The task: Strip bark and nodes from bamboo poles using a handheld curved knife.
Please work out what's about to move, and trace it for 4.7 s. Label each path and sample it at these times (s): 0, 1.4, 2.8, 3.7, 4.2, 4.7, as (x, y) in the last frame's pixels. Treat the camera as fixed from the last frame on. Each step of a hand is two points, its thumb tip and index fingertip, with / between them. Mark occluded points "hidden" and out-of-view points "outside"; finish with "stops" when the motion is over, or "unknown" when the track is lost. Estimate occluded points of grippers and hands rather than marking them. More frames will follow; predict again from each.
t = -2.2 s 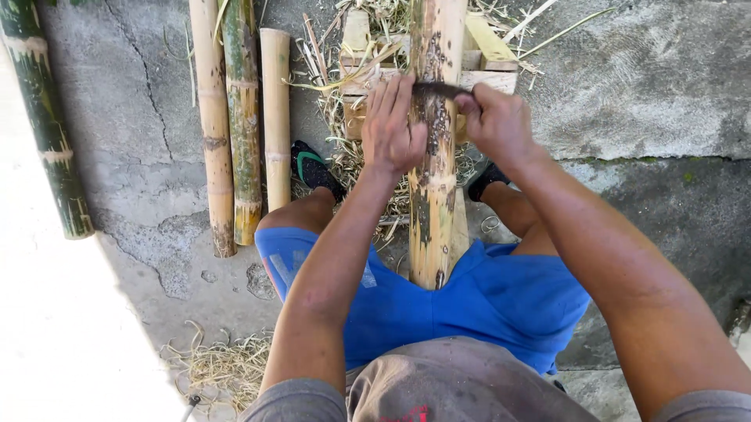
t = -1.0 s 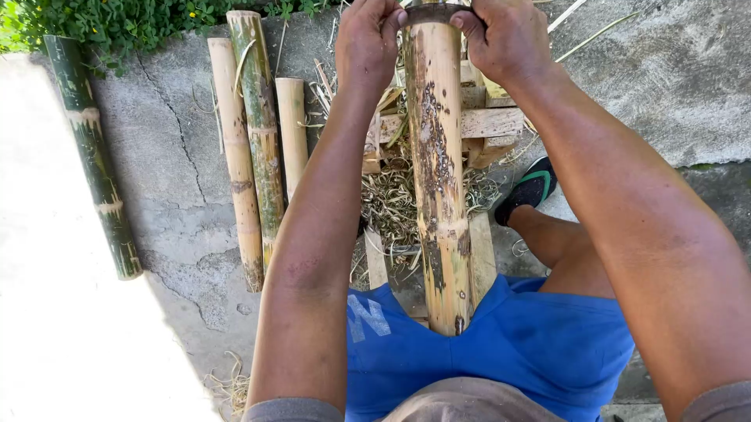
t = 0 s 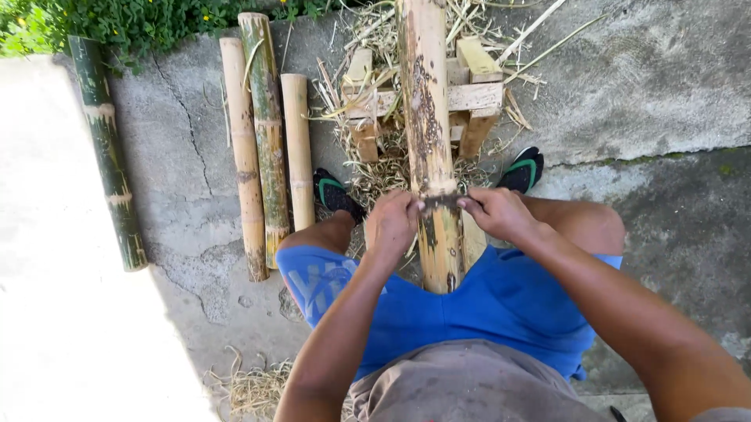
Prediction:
curved metal knife: (441, 202) (430, 39) outside (431, 39) (423, 8) (422, 1)
left hand: (416, 199)/(416, 205) (393, 26)/(378, 19) outside (386, 24)/(394, 26) (382, 19)/(390, 22) outside/(382, 0)
right hand: (461, 197)/(475, 202) (472, 37)/(464, 30) (460, 7)/(459, 10) (471, 14)/(469, 19) (465, 4)/outside outside

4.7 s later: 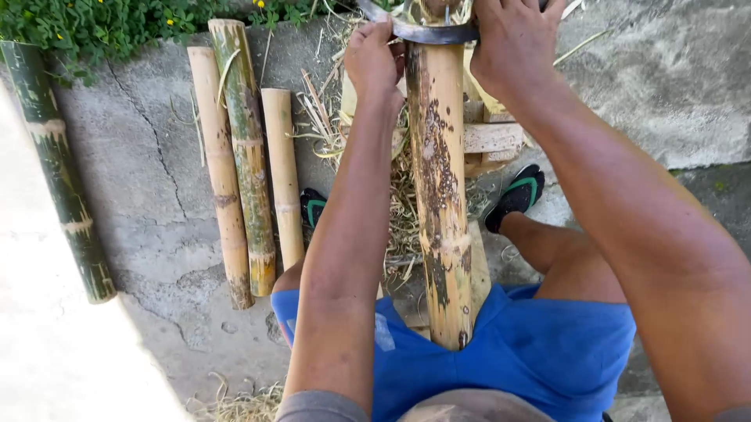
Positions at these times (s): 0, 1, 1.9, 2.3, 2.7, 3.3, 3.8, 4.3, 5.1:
curved metal knife: (439, 34) (455, 120) (457, 273) (461, 168) (471, 243) (469, 248) (462, 215) (472, 221) (460, 177)
left hand: (383, 25)/(387, 28) (410, 122)/(409, 127) (418, 277)/(416, 275) (420, 170)/(419, 174) (440, 247)/(437, 247) (432, 240)/(423, 250) (433, 216)/(430, 226) (444, 222)/(432, 228) (425, 180)/(417, 183)
right hand: (491, 35)/(477, 3) (477, 134)/(497, 143) (478, 273)/(491, 263) (480, 183)/(493, 186) (486, 259)/(499, 255) (486, 258)/(492, 261) (482, 221)/(487, 226) (488, 229)/(496, 233) (475, 187)/(485, 191)

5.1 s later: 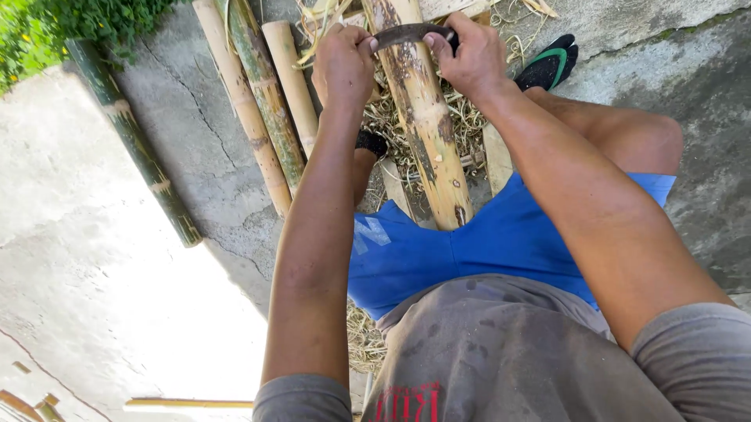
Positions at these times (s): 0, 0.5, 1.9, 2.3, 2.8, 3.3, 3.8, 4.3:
curved metal knife: (411, 32) (435, 125) (407, 100) (411, 104) (425, 174) (414, 151) (411, 158) (431, 209)
left hand: (374, 42)/(370, 49) (404, 137)/(404, 144) (379, 110)/(377, 111) (382, 113)/(383, 115) (396, 171)/(397, 174) (391, 152)/(390, 153) (387, 161)/(389, 163) (407, 209)/(405, 212)
right hand: (427, 38)/(445, 44) (457, 136)/(474, 136) (422, 106)/(452, 103) (428, 116)/(459, 116) (435, 177)/(461, 172) (429, 160)/(449, 161) (429, 168)/(446, 168) (451, 214)/(467, 216)

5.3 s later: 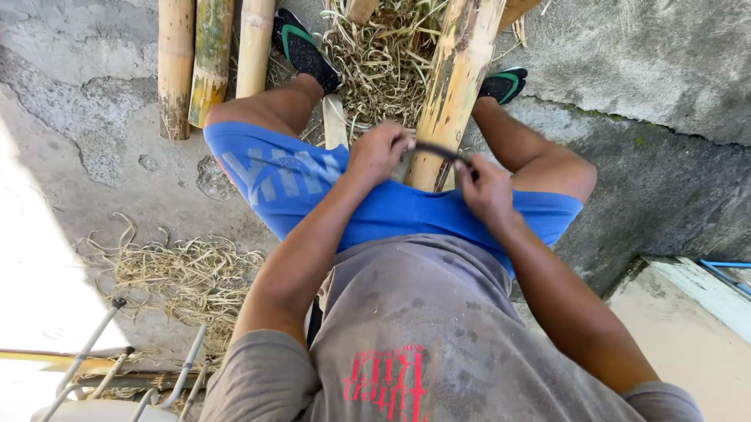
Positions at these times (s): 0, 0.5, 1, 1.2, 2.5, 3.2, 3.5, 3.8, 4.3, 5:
curved metal knife: (439, 151) (461, 47) (436, 122) (456, 49) (456, 41) (456, 61) (457, 42) (434, 133) (456, 48) (450, 82)
left hand: (409, 137)/(408, 138) (433, 34)/(429, 30) (405, 108)/(403, 110) (425, 37)/(422, 36) (432, 34)/(429, 31) (432, 52)/(430, 52) (439, 31)/(438, 28) (415, 122)/(414, 122) (435, 32)/(433, 32) (423, 75)/(422, 78)
right hand: (458, 161)/(466, 163) (477, 70)/(488, 78) (451, 135)/(461, 140) (472, 71)/(481, 77) (468, 66)/(481, 72) (457, 84)/(471, 88) (459, 64)/(476, 68) (440, 150)/(455, 153) (462, 66)/(478, 71) (462, 105)/(476, 109)

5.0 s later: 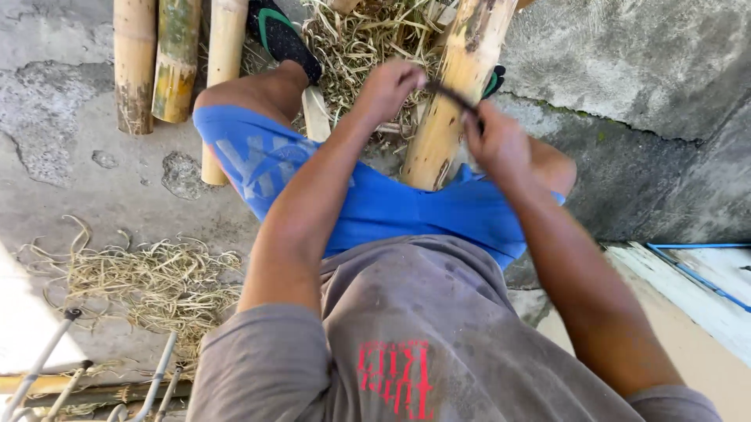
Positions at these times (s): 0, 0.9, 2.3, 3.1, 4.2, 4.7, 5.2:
curved metal knife: (451, 95) (452, 95) (436, 111) (437, 99) (424, 158) outside outside
left hand: (420, 85)/(419, 88) (420, 84)/(415, 88) (412, 101)/(410, 104) (415, 89)/(415, 91) (400, 151)/(396, 152) outside unknown
right hand: (465, 121)/(478, 125) (464, 118)/(475, 118) (446, 134)/(460, 136) (446, 119)/(462, 115) (442, 171)/(453, 170) outside outside

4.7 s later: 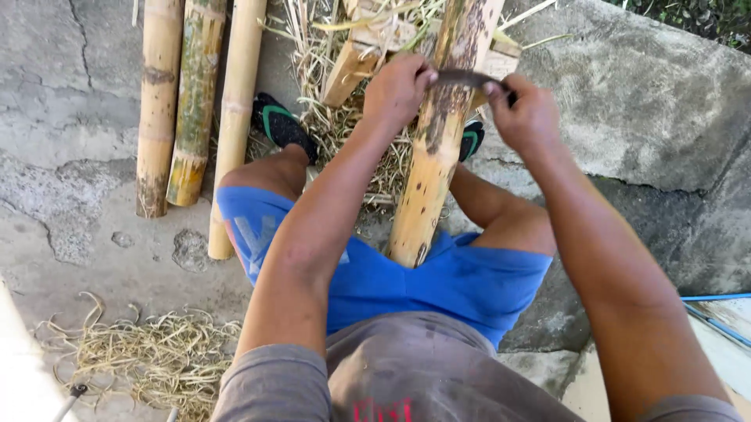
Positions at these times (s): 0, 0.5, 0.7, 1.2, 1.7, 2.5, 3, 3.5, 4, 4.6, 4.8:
curved metal knife: (466, 77) (470, 59) (472, 52) (477, 34) (471, 92) outside (452, 145) outside outside (449, 173) (473, 84)
right hand: (488, 85)/(499, 97) outside outside (496, 47)/(504, 72) (492, 101)/(499, 107) (510, 0)/(521, 28) (467, 161)/(473, 167) outside/(532, 11) (508, 5)/(520, 33) (469, 174)/(472, 173) (495, 90)/(498, 99)

